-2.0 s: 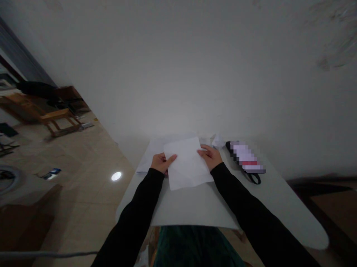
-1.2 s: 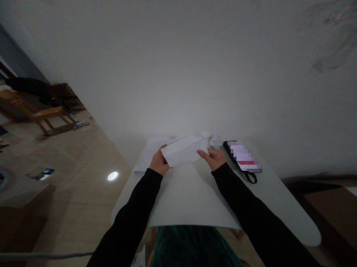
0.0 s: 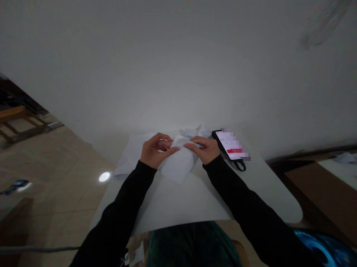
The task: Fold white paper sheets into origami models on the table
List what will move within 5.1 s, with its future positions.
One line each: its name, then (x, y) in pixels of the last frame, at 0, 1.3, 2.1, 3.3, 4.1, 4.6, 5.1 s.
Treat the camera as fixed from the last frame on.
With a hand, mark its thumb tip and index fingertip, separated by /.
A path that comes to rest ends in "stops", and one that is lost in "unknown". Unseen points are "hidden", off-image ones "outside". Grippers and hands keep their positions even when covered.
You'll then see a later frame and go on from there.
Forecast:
white paper sheet: (180, 161) (186, 161) (188, 161) (184, 164) (189, 151) (192, 146) (192, 147)
right hand: (186, 145)/(186, 147) (190, 141)/(191, 147) (190, 141)/(192, 147) (185, 147)/(187, 144) (204, 129)/(203, 132) (211, 127)/(209, 128) (210, 129)/(208, 131)

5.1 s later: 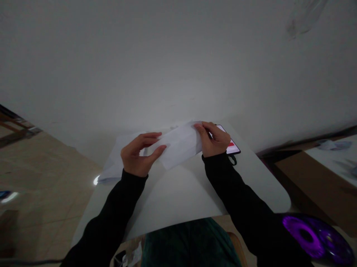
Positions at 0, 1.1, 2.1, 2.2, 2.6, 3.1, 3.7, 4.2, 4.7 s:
white paper sheet: (180, 145) (177, 153) (175, 180) (175, 181) (175, 181) (176, 182) (177, 179) (178, 185) (177, 189)
left hand: (164, 147)/(159, 143) (164, 144)/(156, 149) (167, 171)/(167, 168) (166, 172)/(169, 170) (163, 172)/(168, 170) (169, 180)/(180, 175) (172, 187)/(180, 176) (173, 187)/(181, 175) (172, 186)/(184, 176)
right hand: (197, 125)/(196, 127) (191, 128)/(191, 130) (183, 159)/(185, 160) (183, 159)/(185, 161) (183, 158)/(185, 160) (183, 158)/(185, 160) (182, 214)/(170, 201) (175, 215)/(169, 200) (174, 222)/(180, 191)

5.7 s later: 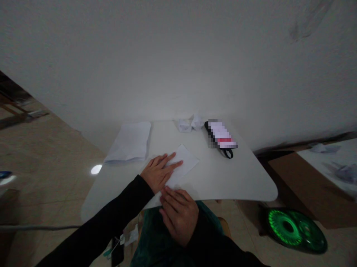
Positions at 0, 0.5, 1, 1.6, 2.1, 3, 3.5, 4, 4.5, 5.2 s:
white paper sheet: (175, 172) (175, 191) (179, 174) (171, 151) (181, 154) (186, 155) stops
left hand: (170, 172)/(181, 163) (179, 179)/(179, 159) (180, 158)/(179, 156) (174, 146)/(172, 144) (181, 145)/(182, 151) (181, 152)/(183, 150) (181, 153)/(183, 151) (182, 150)/(182, 151) (177, 148)/(176, 150) (178, 145)/(177, 151)
right hand: (162, 208)/(157, 197) (190, 202)/(187, 202) (200, 179)/(191, 178) (184, 151)/(181, 153) (189, 144)/(189, 148) (190, 144)/(190, 146) (190, 143)/(191, 146) (189, 145)/(190, 147) (186, 147)/(188, 146) (188, 145)/(187, 151)

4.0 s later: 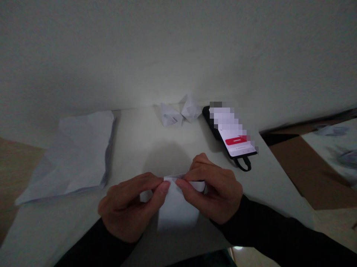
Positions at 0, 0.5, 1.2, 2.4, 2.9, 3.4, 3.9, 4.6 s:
white paper sheet: (177, 205) (172, 201) (177, 194) (166, 199) (175, 226) (166, 193) (173, 205) (170, 198)
left hand: (165, 182)/(165, 188) (154, 179)/(153, 185) (156, 173)/(155, 184) (157, 166)/(159, 177) (172, 180)/(166, 197) (151, 162)/(148, 180) (168, 183)/(168, 182) (150, 189)/(160, 181)
right hand: (179, 182)/(181, 189) (174, 181)/(176, 173) (176, 171)/(176, 178) (181, 184)/(174, 178) (175, 179)/(197, 194) (172, 190)/(192, 204) (171, 190)/(172, 193) (176, 177)/(177, 175)

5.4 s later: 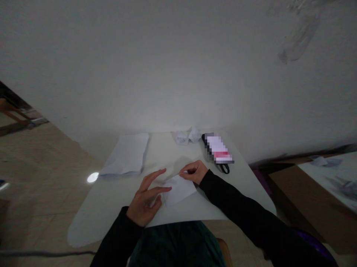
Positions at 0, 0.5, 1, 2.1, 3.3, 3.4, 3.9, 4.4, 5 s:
white paper sheet: (177, 190) (177, 191) (179, 189) (171, 195) (162, 195) stops
left hand: (161, 194)/(171, 191) (169, 207)/(173, 195) (175, 202)/(179, 195) (163, 205)/(171, 200) (160, 209)/(163, 203) (160, 213)/(166, 204) (156, 220)/(166, 207) (155, 226)/(163, 218) (161, 216)/(171, 207)
right hand: (179, 174)/(179, 175) (179, 175)/(182, 166) (187, 177)/(180, 177) (188, 230)/(174, 202) (177, 193)/(181, 198) (177, 193)/(181, 198) (172, 191)/(180, 198) (173, 190)/(179, 198) (176, 189)/(180, 197)

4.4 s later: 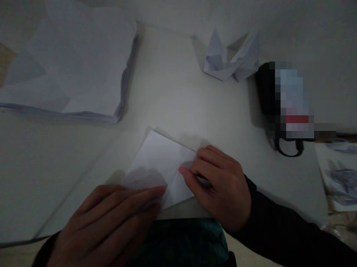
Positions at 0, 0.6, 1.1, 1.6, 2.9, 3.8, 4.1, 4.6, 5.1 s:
white paper sheet: (163, 172) (162, 170) (162, 169) (169, 171) (171, 177) (164, 183) (165, 186) (173, 176) (175, 174)
left hand: (144, 220)/(160, 213) (157, 218)/(177, 200) (160, 217)/(175, 192) (161, 216)/(174, 201) (151, 211)/(177, 194) (129, 223)/(173, 212) (130, 221)/(162, 212) (160, 190)/(154, 185) (162, 177)/(157, 173)
right hand: (184, 170)/(194, 183) (191, 169)/(198, 186) (190, 170)/(197, 183) (187, 213)/(187, 200) (163, 231)/(156, 218) (198, 205)/(182, 193) (198, 203)/(181, 193) (189, 205)/(179, 199) (182, 217)/(173, 213)

